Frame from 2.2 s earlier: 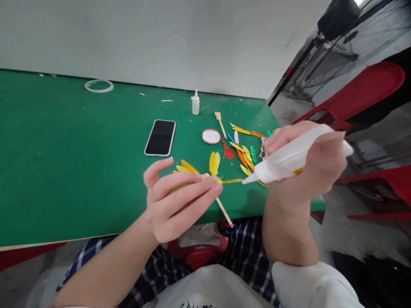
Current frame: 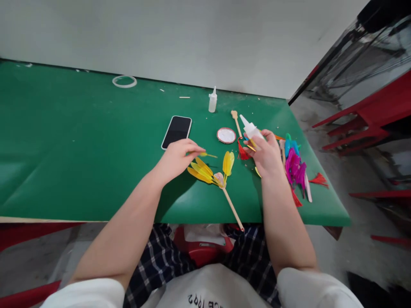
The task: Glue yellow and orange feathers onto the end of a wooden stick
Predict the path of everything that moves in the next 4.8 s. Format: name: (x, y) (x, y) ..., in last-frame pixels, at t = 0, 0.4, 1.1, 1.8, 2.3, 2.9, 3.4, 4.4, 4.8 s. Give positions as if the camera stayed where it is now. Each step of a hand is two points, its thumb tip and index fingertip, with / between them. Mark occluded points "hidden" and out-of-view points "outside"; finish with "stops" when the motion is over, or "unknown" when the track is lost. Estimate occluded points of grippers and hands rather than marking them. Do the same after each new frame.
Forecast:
white glue bottle with yellow label: (253, 133) (239, 129) (221, 140) (287, 149) (293, 156) (303, 167) (298, 165) (303, 164) (302, 164)
yellow feather: (202, 154) (205, 158) (204, 161) (229, 167) (243, 180) (244, 182) stops
left hand: (201, 148)/(205, 150) (208, 156)/(209, 146) (209, 161)/(209, 143) (218, 184)/(229, 180) (229, 200)/(248, 202) (232, 203)/(251, 204) (232, 202)/(253, 204) (235, 202)/(242, 200) (235, 203)/(243, 201)
right hand: (258, 135)/(261, 133) (242, 129)/(242, 127) (215, 149)/(221, 132) (293, 142)/(291, 137) unknown

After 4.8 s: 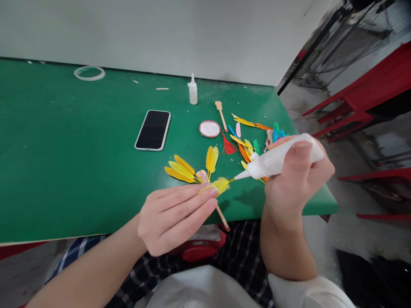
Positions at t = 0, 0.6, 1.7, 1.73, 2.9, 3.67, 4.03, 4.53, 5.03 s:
white glue bottle with yellow label: (281, 158) (279, 159) (275, 159) (277, 158) (299, 162) (297, 184) (303, 199) (271, 213) (275, 154)
yellow feather: (219, 186) (219, 186) (218, 186) (218, 186) (218, 187) (216, 184) (214, 181) (199, 171) (181, 160)
left hand: (205, 210)/(216, 207) (204, 209)/(215, 207) (206, 209)/(215, 209) (205, 209)/(216, 209) (201, 213)/(214, 212) (199, 211)/(215, 209) (196, 210)/(214, 205) (177, 189)/(185, 186) (160, 179)/(165, 177)
right hand: (298, 142)/(275, 147) (300, 142)/(275, 149) (286, 137)/(270, 147) (286, 137)/(270, 146) (318, 145)/(290, 150) (298, 178)/(297, 161) (303, 207)/(293, 170) (257, 243)/(289, 196) (304, 165)/(280, 147)

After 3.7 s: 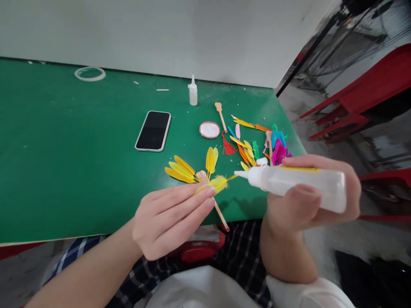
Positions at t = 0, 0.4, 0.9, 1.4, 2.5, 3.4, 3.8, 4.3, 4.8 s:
white glue bottle with yellow label: (295, 184) (301, 198) (270, 211) (274, 155) (259, 144) (230, 151) stops
yellow feather: (216, 184) (215, 182) (201, 171) (185, 160) hidden (189, 155) (189, 158) (189, 161) (188, 162)
left hand: (200, 210)/(216, 209) (196, 210)/(214, 205) (177, 189)/(187, 186) (161, 180)/(167, 177) unknown
right hand: (296, 178)/(295, 161) (301, 206)/(291, 170) (256, 241)/(288, 195) (302, 166)/(279, 148) (259, 150)/(267, 139) (222, 156)/(230, 146) (232, 164)/(247, 145) (203, 190)/(203, 174) (203, 191)/(203, 177)

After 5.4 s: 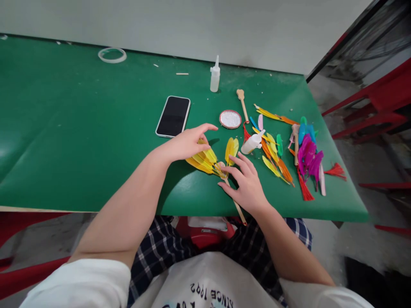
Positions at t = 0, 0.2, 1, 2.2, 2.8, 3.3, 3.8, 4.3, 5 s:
left hand: (210, 147)/(217, 131) (210, 147)/(218, 132) (207, 134)/(208, 124) (208, 143)/(211, 134) (216, 149)/(218, 139) (215, 150)/(215, 143) (213, 171)/(216, 167) (215, 181)/(217, 164) (215, 177)/(218, 162)

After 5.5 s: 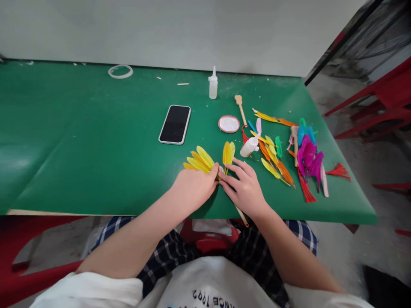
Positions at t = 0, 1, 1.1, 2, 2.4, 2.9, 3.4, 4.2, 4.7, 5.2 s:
yellow feather: (205, 157) (206, 159) (206, 160) (206, 160) (205, 160) (205, 160) (206, 160) (212, 164) stops
left hand: (215, 179)/(215, 162) (204, 153)/(207, 137) (204, 153)/(207, 137) (205, 152)/(207, 138) (204, 153)/(207, 138) (205, 153)/(208, 139) (205, 152)/(210, 142) (214, 171)/(220, 173) stops

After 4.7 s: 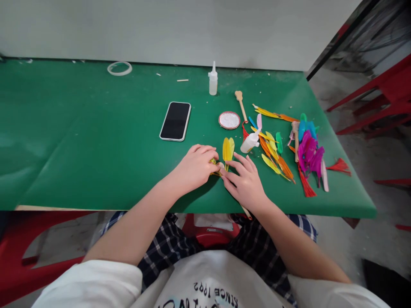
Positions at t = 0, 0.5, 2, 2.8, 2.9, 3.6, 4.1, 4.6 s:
yellow feather: (213, 160) (212, 160) (207, 155) (212, 151) stops
bunch of loose yellow and orange feathers: (273, 155) (273, 155) (273, 155) (273, 155) (273, 151) (271, 146) (272, 147) (268, 147)
left hand: (216, 167)/(220, 169) (216, 166)/(221, 169) (207, 147)/(210, 132) (210, 146)/(216, 135) (225, 162)/(233, 156) (242, 196)/(231, 196) stops
right hand: (225, 177)/(219, 172) (225, 177)/(220, 173) (226, 176)/(220, 172) (291, 155)/(292, 160) (284, 163)/(288, 159) (272, 159)/(274, 149) (285, 157)/(283, 150) (269, 152)/(270, 147)

